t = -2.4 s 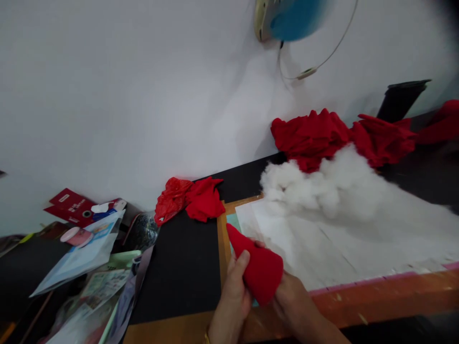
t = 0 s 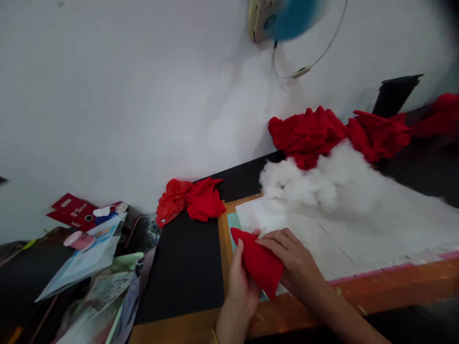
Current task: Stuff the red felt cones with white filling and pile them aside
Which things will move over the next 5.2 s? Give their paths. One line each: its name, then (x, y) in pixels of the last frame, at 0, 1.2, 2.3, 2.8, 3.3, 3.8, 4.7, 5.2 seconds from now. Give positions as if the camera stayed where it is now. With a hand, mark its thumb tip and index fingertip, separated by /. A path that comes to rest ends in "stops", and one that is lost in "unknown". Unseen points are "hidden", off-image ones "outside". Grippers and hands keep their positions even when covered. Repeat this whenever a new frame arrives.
stuffed red felt cone: (260, 262) (264, 256) (248, 243) (252, 248) (250, 252) (256, 253) stops
left hand: (242, 239)/(256, 233) (252, 243)/(254, 240) (239, 233)/(250, 232) (239, 237)/(247, 234) (237, 237)/(252, 234) (245, 239)/(261, 235) (254, 242)/(261, 238) (247, 240)/(259, 236)
right hand: (269, 251)/(254, 240) (277, 248)/(268, 241) (264, 255)/(253, 248) (280, 250)/(272, 244) (270, 266)/(262, 263) (264, 264)/(259, 270) (269, 265)/(268, 277) (278, 258)/(267, 254)

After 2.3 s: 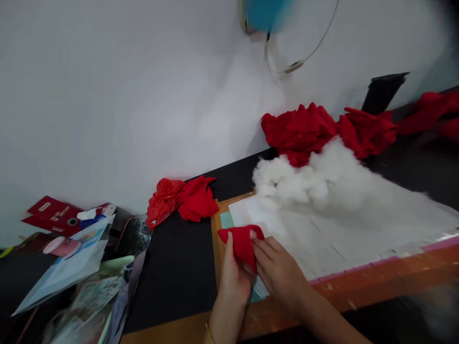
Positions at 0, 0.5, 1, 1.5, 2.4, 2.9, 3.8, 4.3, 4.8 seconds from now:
stuffed red felt cone: (242, 244) (247, 249) (244, 253) (251, 254) (255, 253) (253, 255) (262, 239) (261, 241) (264, 243)
left hand: (233, 233)/(245, 232) (233, 238)/(242, 234) (231, 238)/(247, 234) (239, 240)/(255, 235) (249, 243)/(256, 238) (242, 241)/(254, 236) (260, 252)/(240, 233) (248, 262)/(244, 242) (254, 261)/(260, 250)
right hand: (259, 257)/(247, 249) (275, 251)/(267, 245) (265, 268)/(256, 266) (259, 266)/(253, 272) (264, 266)/(263, 279) (273, 259)/(261, 256) (274, 247)/(270, 237) (282, 255)/(276, 247) (279, 260)/(271, 235)

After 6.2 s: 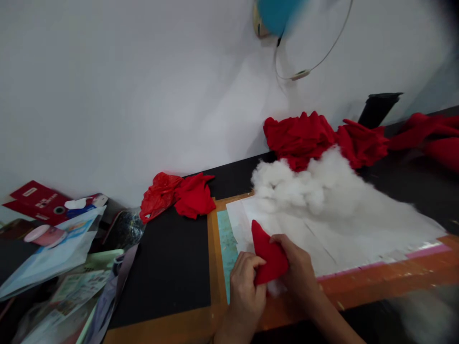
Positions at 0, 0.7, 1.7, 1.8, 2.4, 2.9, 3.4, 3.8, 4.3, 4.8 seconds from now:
stuffed red felt cone: (268, 256) (265, 261) (259, 251) (253, 248) (244, 247) (252, 252) (254, 253) (247, 250) (245, 248) (250, 246)
left hand: (258, 272)/(268, 270) (255, 268)/(262, 259) (265, 245)/(255, 235) (250, 237)/(249, 234) (236, 238)/(243, 234) (240, 239)/(250, 238) (246, 243)/(255, 241) (237, 238)/(247, 237) (235, 240)/(245, 239) (260, 251)/(245, 233)
right hand: (277, 257)/(268, 244) (275, 264)/(267, 256) (280, 255)/(276, 254) (278, 255)/(277, 249) (266, 273)/(257, 262) (268, 278)/(254, 269) (262, 261)/(262, 270) (262, 261)/(257, 263) (253, 263)/(247, 266) (265, 267)/(255, 262)

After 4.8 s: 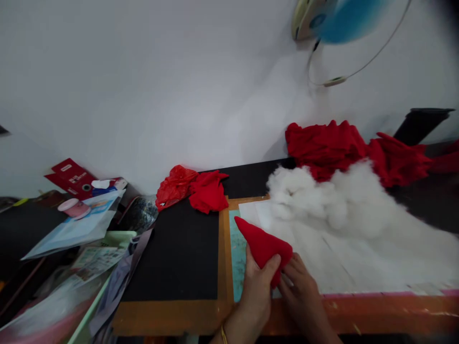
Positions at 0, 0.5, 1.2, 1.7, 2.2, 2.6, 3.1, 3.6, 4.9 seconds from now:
stuffed red felt cone: (265, 248) (254, 239) (268, 258) (275, 256) (278, 249) (280, 255) (263, 260) (259, 247) (259, 259)
left hand: (277, 255)/(260, 235) (265, 249)/(255, 231) (280, 282)/(281, 263) (294, 271)/(285, 266) (290, 276)/(289, 257) (293, 282)/(291, 261) (259, 248)/(262, 243) (253, 237)/(255, 233) (244, 224)/(250, 223)
right hand: (280, 271)/(269, 264) (281, 293)/(265, 279) (263, 242)/(256, 226) (272, 241)/(258, 232) (263, 240)/(255, 257) (271, 227)/(267, 247) (287, 239)/(274, 233) (275, 277)/(269, 260) (275, 268)/(268, 254)

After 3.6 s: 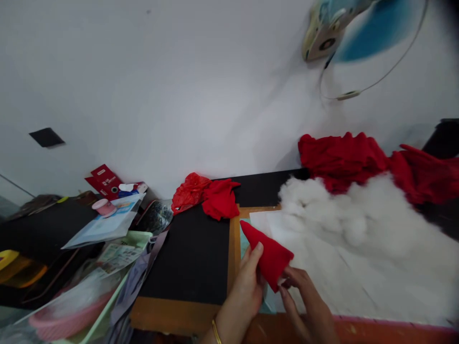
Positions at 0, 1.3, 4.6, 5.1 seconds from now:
stuffed red felt cone: (269, 255) (269, 268) (270, 285) (266, 266)
left hand: (263, 244)/(265, 241) (254, 231)/(260, 231) (270, 257)/(270, 253) (262, 248)/(262, 247)

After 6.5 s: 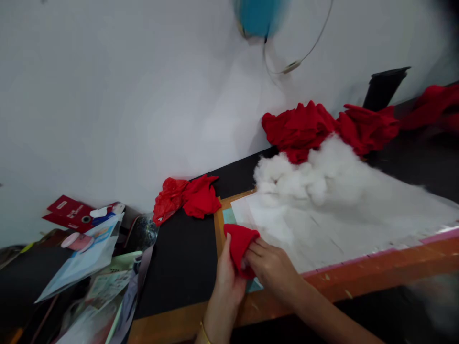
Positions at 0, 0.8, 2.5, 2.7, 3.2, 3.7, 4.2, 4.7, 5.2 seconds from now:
stuffed red felt cone: (242, 247) (235, 248) (233, 240) (232, 239) (245, 241) (251, 247) (250, 237) (265, 241) (263, 244)
left hand: (234, 234)/(242, 235) (225, 235)/(232, 233) (232, 236)/(236, 230) (233, 235)/(237, 231) (242, 235)/(243, 230) (242, 233)/(251, 228) (257, 246)/(253, 233) (263, 250)/(263, 237) (269, 247)/(257, 229)
right hand: (248, 254)/(243, 259) (253, 272)/(239, 269) (247, 256)/(239, 247) (246, 259)/(236, 252) (260, 244)/(256, 241) (257, 243)/(252, 245) (279, 244)/(276, 236) (269, 255)/(265, 249) (261, 254)/(254, 251)

